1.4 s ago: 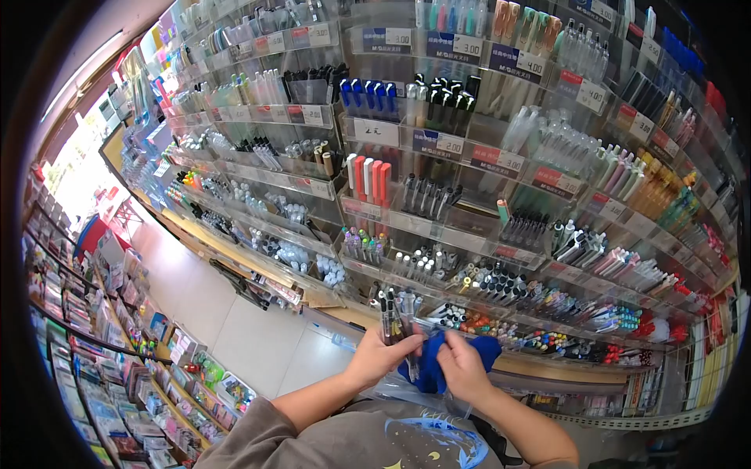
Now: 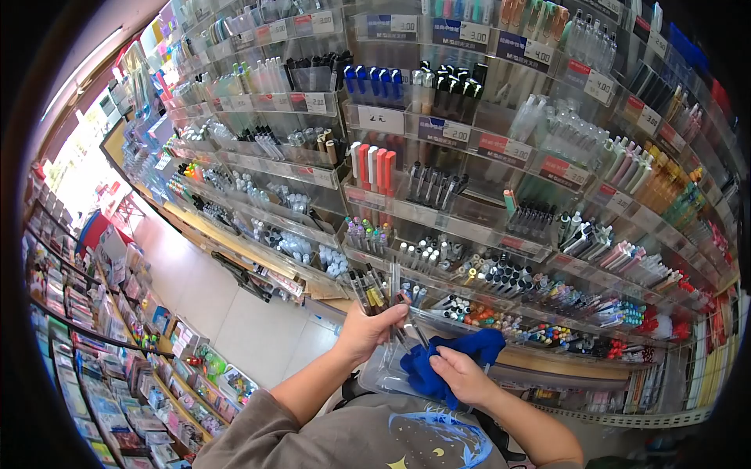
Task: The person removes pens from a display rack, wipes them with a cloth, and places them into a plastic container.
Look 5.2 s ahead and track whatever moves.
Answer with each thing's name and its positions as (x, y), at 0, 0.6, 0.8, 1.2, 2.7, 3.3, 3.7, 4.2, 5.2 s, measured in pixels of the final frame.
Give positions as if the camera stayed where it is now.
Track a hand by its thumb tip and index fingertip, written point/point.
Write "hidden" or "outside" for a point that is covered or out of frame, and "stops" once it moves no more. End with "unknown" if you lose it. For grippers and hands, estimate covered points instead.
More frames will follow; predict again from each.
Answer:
blue cloth: (455, 355) (456, 354) (458, 352) (458, 354) (476, 336) (464, 343) (475, 336) (463, 330) (454, 331)
bunch of black and clear pens: (381, 303) (406, 317) (407, 317) (410, 318) (467, 341) (458, 347) (444, 341) (440, 339) (432, 334)
left hand: (405, 306)/(407, 302) (423, 330)/(431, 327) (423, 331)/(432, 328) (428, 335)/(432, 332) (432, 350)/(432, 344) (446, 367)/(447, 365) (440, 371)/(436, 373) (439, 368)/(440, 371) (441, 357)/(436, 363)
right hand: (430, 359)/(425, 367) (433, 354)/(443, 362) (433, 355)/(444, 356) (423, 367)/(433, 364) (497, 309)/(499, 305) (474, 322)/(477, 316) (490, 308)/(488, 301) (480, 310)/(475, 297) (457, 320)/(461, 312)

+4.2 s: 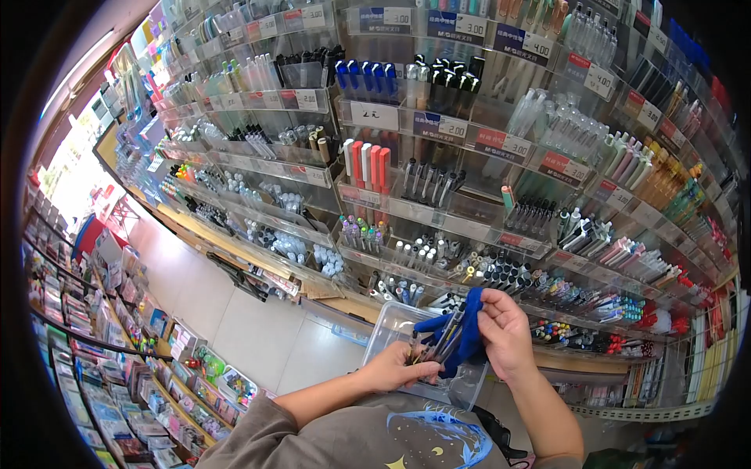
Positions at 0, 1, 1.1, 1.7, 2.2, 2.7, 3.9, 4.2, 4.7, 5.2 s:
blue cloth: (462, 331) (453, 331) (450, 339) (466, 347) (452, 344) (445, 317) (438, 353) (465, 347) stops
bunch of black and clear pens: (439, 339) (430, 334) (430, 334) (405, 308) (400, 308) (430, 349) (368, 313) (399, 321) (406, 335) (434, 334)
left hand: (438, 368)/(440, 371) (440, 357)/(435, 363) (440, 357)/(434, 364) (417, 325)/(422, 333) (412, 323)/(419, 321) (443, 364)/(440, 371) (367, 286)/(378, 292) (413, 309)/(422, 312) (406, 307)/(416, 290) (368, 286)/(389, 289)
right hand: (479, 309)/(473, 296) (456, 320)/(459, 312) (452, 321)/(453, 315) (427, 355)/(421, 354) (477, 328)/(480, 307) (462, 308)/(472, 292) (458, 350)/(455, 335) (411, 359)/(418, 332) (406, 360)/(405, 362) (430, 354)/(430, 346)

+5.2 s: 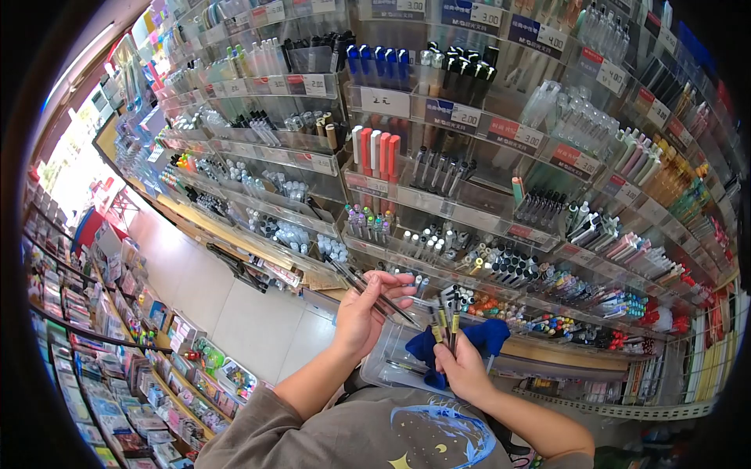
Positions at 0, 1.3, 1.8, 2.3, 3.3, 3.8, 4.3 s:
bunch of black and clear pens: (441, 326) (443, 354) (427, 350) (388, 331) (412, 347) (422, 350) (441, 349)
left hand: (374, 277)/(396, 280) (461, 371)/(462, 367) (448, 345)/(456, 345) (404, 313)/(405, 322) (421, 327)/(429, 334) (442, 364)/(442, 360) (451, 379)/(454, 363)
right hand: (436, 347)/(436, 339) (445, 313)/(442, 293) (425, 322)/(426, 306) (440, 315)/(428, 314) (447, 319)/(453, 326) (431, 335)/(443, 313) (433, 335)/(442, 329)

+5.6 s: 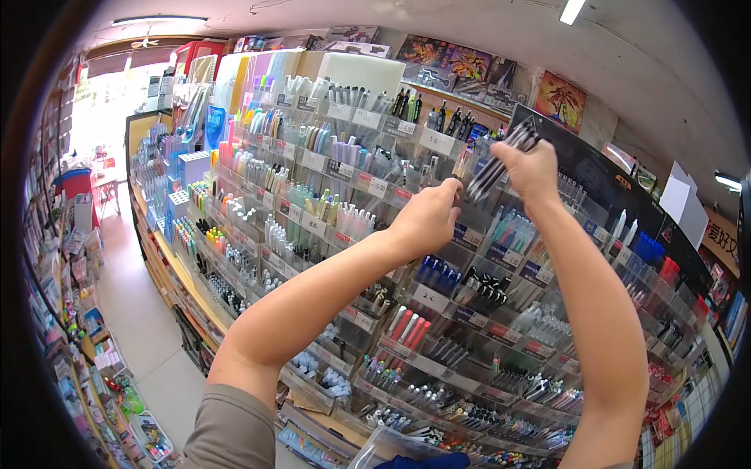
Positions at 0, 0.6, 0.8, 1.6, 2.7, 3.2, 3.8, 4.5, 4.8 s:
bunch of black and clear pens: (502, 161) (482, 175) (482, 176) (475, 209) (483, 209) (485, 206) (489, 214) stops
left hand: (454, 209)/(456, 191) (474, 199)/(463, 186) (476, 200)/(463, 191) (470, 196)/(470, 191) (482, 200)/(476, 197) (492, 183)/(483, 181) (491, 197)/(480, 197) (490, 197)/(482, 195) (496, 177)/(489, 177)
right hand: (497, 148)/(502, 155) (472, 180)/(488, 187) (466, 188)/(481, 191) (480, 200)/(482, 197) (498, 189)/(498, 182) (496, 198)/(499, 199) (502, 199)/(496, 199) (503, 200)/(500, 204) (502, 201)/(502, 206)

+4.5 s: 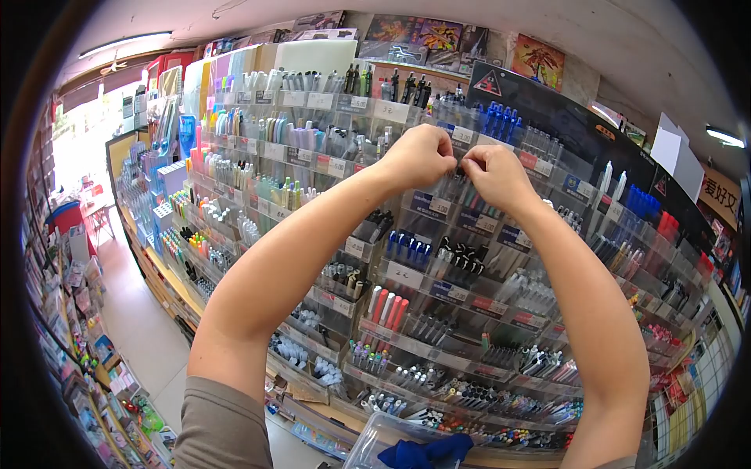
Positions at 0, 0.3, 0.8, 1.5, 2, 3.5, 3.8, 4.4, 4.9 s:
left hand: (452, 160)/(444, 160) (454, 138)/(447, 139) (445, 162)/(449, 162) (427, 170)/(443, 174) (428, 168)/(444, 171) (452, 139)/(443, 140) (446, 160)/(441, 160) (463, 154)/(459, 159) (428, 159)/(433, 155)

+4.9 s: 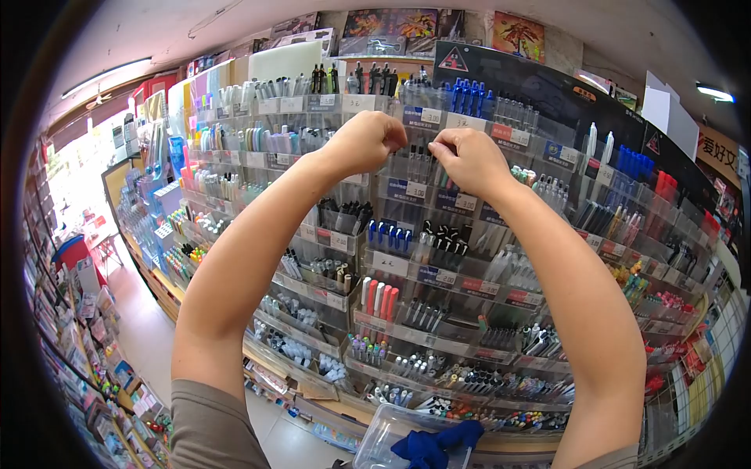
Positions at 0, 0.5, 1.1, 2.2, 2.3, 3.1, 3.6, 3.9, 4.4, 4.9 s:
left hand: (397, 144)/(402, 141) (407, 123)/(410, 120) (417, 123)/(419, 132) (403, 140)/(396, 140) (393, 148)/(396, 143) (400, 128)/(392, 129) (405, 129)/(403, 131) (402, 147)/(400, 145) (432, 149)/(432, 144) (433, 158)/(428, 159)
right hand: (435, 146)/(440, 150) (434, 147)/(437, 150) (435, 146)/(441, 150) (435, 147)/(442, 151) (435, 147)/(441, 151) (436, 148)/(441, 151) (434, 148)/(439, 152) (435, 145)/(439, 149) (437, 140)/(430, 137) (448, 135)/(441, 138)

